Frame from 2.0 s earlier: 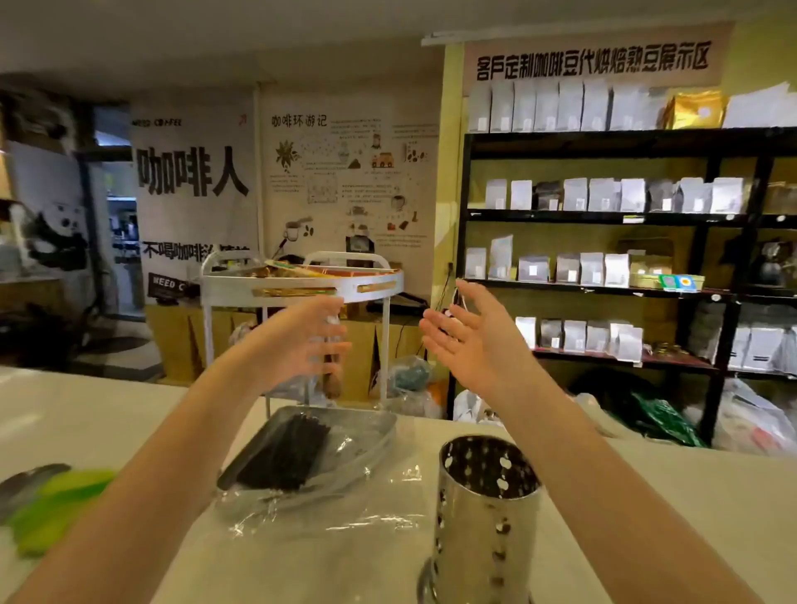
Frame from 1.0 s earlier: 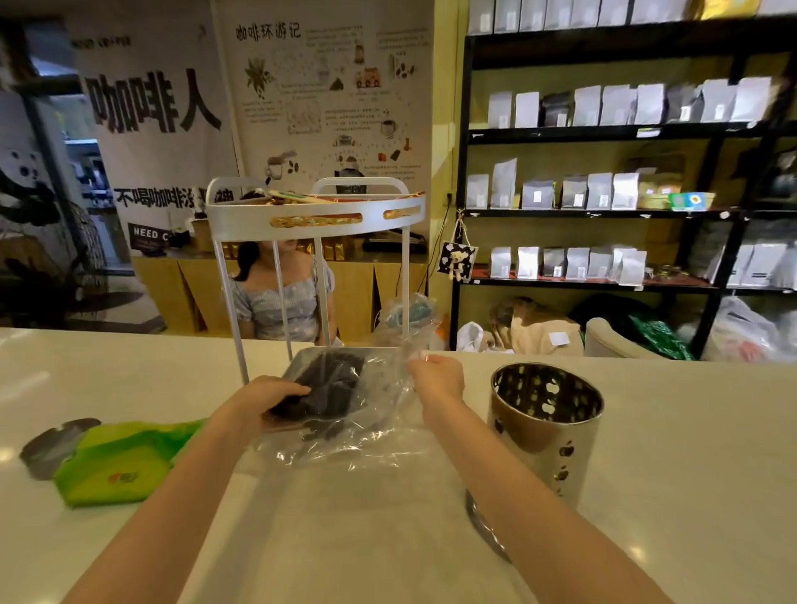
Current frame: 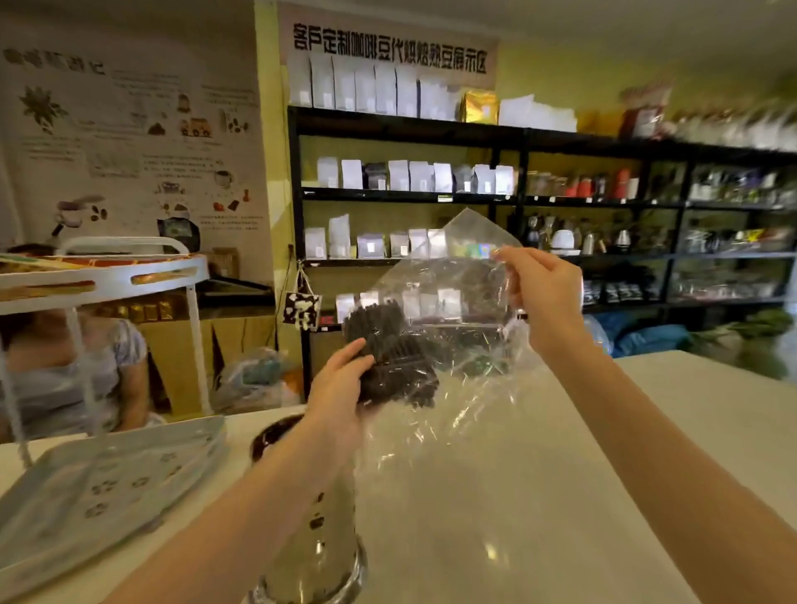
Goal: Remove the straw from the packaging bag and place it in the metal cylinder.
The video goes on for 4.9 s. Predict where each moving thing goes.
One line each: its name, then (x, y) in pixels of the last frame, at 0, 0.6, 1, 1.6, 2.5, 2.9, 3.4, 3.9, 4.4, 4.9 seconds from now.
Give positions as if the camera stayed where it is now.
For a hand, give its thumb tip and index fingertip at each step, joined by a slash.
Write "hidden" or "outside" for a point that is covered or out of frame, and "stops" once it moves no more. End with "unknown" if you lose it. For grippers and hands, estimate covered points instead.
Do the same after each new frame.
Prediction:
clear plastic bag: (438, 339) (493, 496) (486, 531) (506, 525) (511, 533) (513, 521) (497, 520) (502, 528) (543, 563) outside
bundle of black straws: (391, 356) (439, 480) (454, 504) (458, 509) stops
left hand: (371, 360)/(371, 337) (432, 490)/(429, 470) (423, 515)/(423, 497) (434, 540)/(451, 517) (438, 541)/(455, 518) (567, 572)/(562, 522) outside/(574, 519) (590, 578)/(580, 535) (589, 586)/(579, 543) (547, 536)/(558, 521)
right hand: (495, 255)/(495, 265) (547, 439)/(554, 456) (552, 485)/(562, 461) (451, 603)/(436, 581) (483, 567)/(484, 574) outside (613, 562)/(568, 530) (624, 586)/(622, 590) outside outside

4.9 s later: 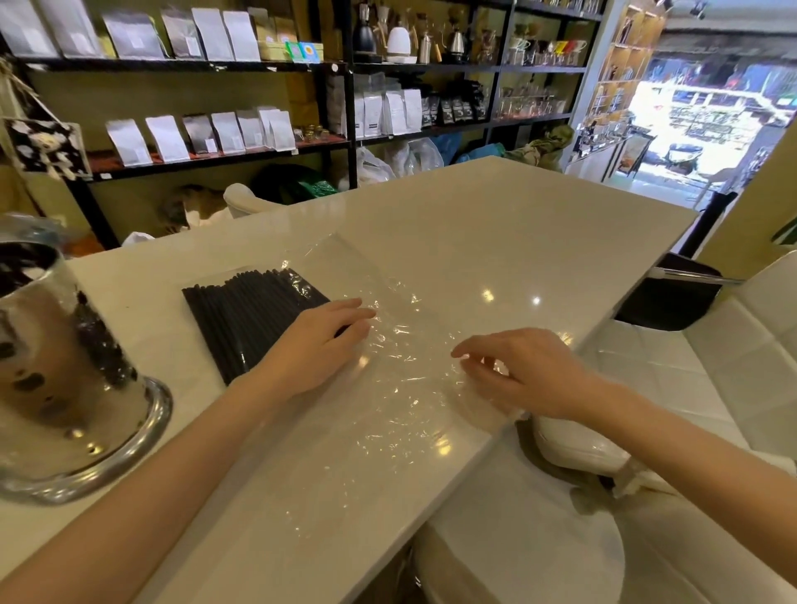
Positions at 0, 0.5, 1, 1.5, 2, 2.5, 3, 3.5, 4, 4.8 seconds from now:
clear plastic bag: (361, 386) (358, 386) (353, 357) (362, 240) (250, 63) (90, 81) (31, 42) (39, 60) outside outside
bundle of black straws: (253, 318) (277, 314) (275, 314) (267, 273) (106, 77) outside outside outside outside outside
left hand: (365, 320)/(378, 306) (281, 342)/(265, 311) (244, 318)/(235, 316) (257, 268)/(287, 289) (116, 74)/(191, 92) outside outside outside outside outside
right hand: (463, 356)/(447, 352) (373, 282)/(390, 272) (325, 240)/(333, 247) (232, 71)/(240, 83) outside outside outside outside outside outside

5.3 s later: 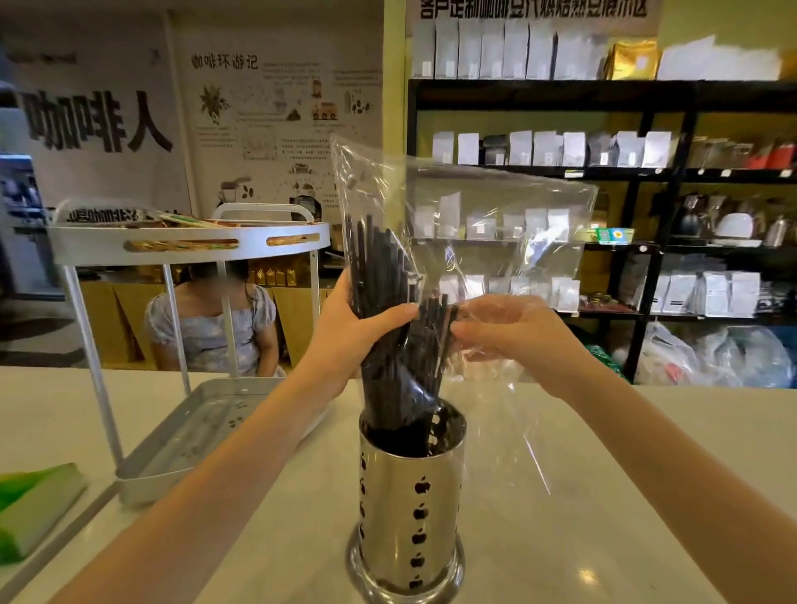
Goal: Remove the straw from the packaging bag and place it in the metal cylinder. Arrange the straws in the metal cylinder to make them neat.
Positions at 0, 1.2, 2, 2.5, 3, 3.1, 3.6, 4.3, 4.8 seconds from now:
clear plastic bag: (463, 293) (475, 257) (484, 244) (521, 176) (760, 96) (752, 151) (698, 475) (614, 584) (600, 513)
bundle of black straws: (398, 342) (415, 367) (428, 411) stops
left hand: (416, 308)/(395, 264) (424, 323)/(414, 291) (410, 315)/(430, 296) (418, 286)/(433, 269) (552, 221)/(579, 226) (586, 259)/(613, 267) (576, 459)/(569, 426) (550, 583)/(542, 537) (563, 460)/(581, 427)
right hand: (451, 329)/(445, 314) (467, 313)/(458, 297) (486, 293)/(475, 279) (510, 223)/(499, 208) (729, 150)/(731, 162) (750, 189)/(744, 217) (733, 371)/(758, 415) (683, 504)/(666, 487) (545, 410)/(546, 377)

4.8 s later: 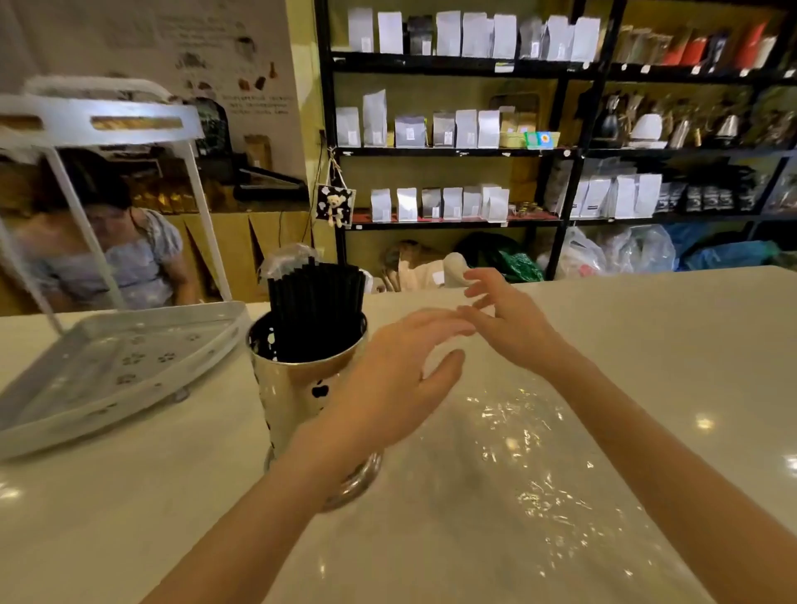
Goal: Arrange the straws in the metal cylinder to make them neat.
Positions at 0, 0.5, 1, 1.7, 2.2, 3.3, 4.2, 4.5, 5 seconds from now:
bundle of black straws: (316, 311) (307, 312) (305, 309) (294, 323) (294, 328) (299, 324) stops
single black straw: hidden hidden hidden hidden hidden hidden hidden (321, 285) (327, 142)
left hand: (465, 345)/(483, 312) (300, 288)/(304, 262) (301, 291)/(332, 268) (286, 356)/(309, 261) (283, 354)/(314, 285) (25, 138)/outside (242, 264)/(279, 298) (263, 254)/(287, 229) (237, 236)/(241, 199)
right hand: (456, 304)/(459, 272) (315, 295)/(312, 270) (317, 290)/(295, 266) (306, 330)/(302, 229) (262, 306)/(264, 297) (353, 251)/(342, 255) (318, 278)/(295, 284) (316, 250)/(303, 256) (452, 40)/(420, 36)

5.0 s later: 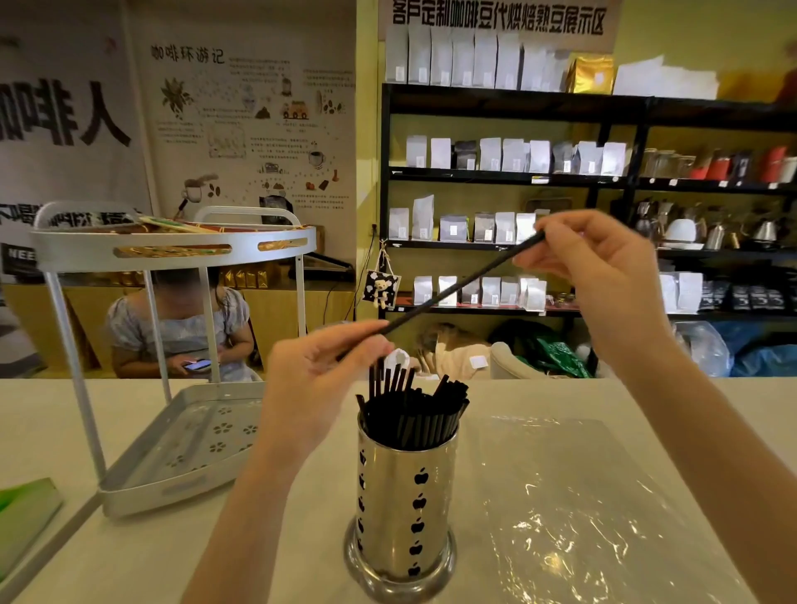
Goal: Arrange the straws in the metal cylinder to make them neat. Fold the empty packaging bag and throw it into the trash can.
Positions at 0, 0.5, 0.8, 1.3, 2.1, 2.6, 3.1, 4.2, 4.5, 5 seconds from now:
clear plastic bag: (585, 511) (585, 511) (585, 511) (585, 511) (585, 511) (585, 511) (585, 511) (585, 511) (660, 574) (681, 573)
single black straw: (458, 285) (325, 346) (369, 406) hidden hidden hidden hidden hidden hidden hidden
single black straw: hidden hidden hidden (414, 391) (335, 331) (378, 400) hidden hidden hidden hidden
left hand: (384, 347)/(393, 321) (306, 315)/(291, 268) (380, 366)/(395, 356) (390, 361)/(411, 349) (284, 292)/(270, 271) (376, 369)/(385, 344) (433, 424)/(426, 377) (577, 460)/(576, 431) (529, 509)/(488, 466) (522, 499)/(515, 463)
right hand: (550, 222)/(529, 222) (430, 356)/(407, 351) (394, 431)/(383, 388) (414, 347)/(395, 328) (447, 359)/(435, 353) (439, 404)/(439, 354) (395, 439)/(390, 386) (597, 446)/(586, 421) (657, 511)/(688, 513) (667, 512)/(666, 493)

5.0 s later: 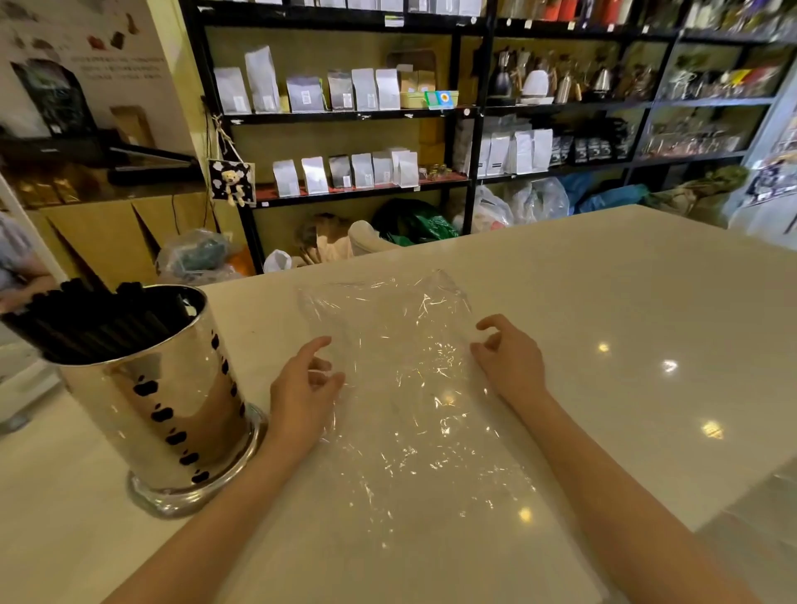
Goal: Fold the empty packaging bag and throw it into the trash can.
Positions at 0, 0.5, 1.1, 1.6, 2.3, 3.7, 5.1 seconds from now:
clear plastic bag: (417, 405) (438, 403) (472, 391) (485, 383) (511, 266) hidden outside
left hand: (341, 370)/(333, 337) (353, 312)/(351, 293) (388, 284)/(391, 273) (402, 301)/(409, 292) (438, 286)/(445, 272) unknown
right hand: (474, 344)/(476, 329) (538, 295)/(527, 282) (575, 305)/(571, 302) (578, 294)/(570, 280) (571, 277)/(563, 275) unknown

